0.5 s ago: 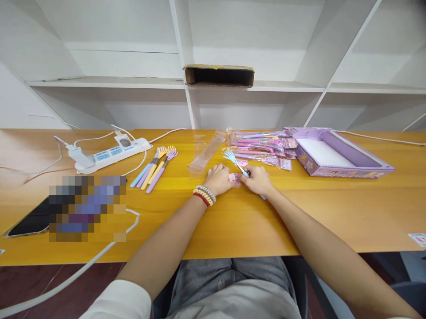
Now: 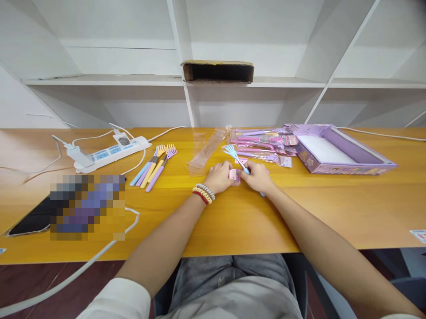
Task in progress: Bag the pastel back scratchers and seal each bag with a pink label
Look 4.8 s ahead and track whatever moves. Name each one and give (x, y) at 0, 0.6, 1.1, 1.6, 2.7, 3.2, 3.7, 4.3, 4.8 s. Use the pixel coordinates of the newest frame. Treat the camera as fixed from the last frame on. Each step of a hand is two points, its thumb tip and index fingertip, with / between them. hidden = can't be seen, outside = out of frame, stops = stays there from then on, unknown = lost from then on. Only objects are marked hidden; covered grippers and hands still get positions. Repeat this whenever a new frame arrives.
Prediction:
blue back scratcher: (245, 169) (246, 168) (246, 168) (246, 167) (255, 163) (247, 173) (251, 174) (249, 176) (247, 174)
pink label: (234, 175) (237, 174) hidden hidden hidden hidden hidden (261, 168) (261, 168)
clear plastic bag: hidden hidden (207, 151) (209, 150) (232, 159) (217, 149) (206, 148) (207, 148) (203, 150)
left hand: (239, 183)/(231, 171) (239, 177)/(238, 169) (196, 155)/(192, 155) (195, 162)/(195, 161) (235, 166)/(231, 156) (230, 164)/(230, 160) (223, 157)/(220, 154) stops
right hand: (240, 172)/(245, 175) (239, 172)/(240, 172) (241, 170)/(244, 175) (241, 169)/(245, 175) (242, 168)/(253, 168) (240, 177)/(247, 177) (244, 177)/(251, 182) (239, 176)/(248, 183) (239, 174)/(247, 181)

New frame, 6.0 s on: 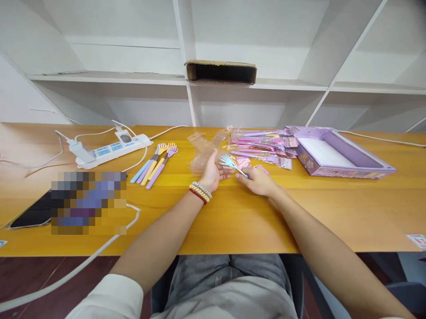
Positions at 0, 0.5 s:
clear plastic bag: (206, 148) (212, 140)
left hand: (217, 150)/(228, 160) (228, 153)/(228, 155)

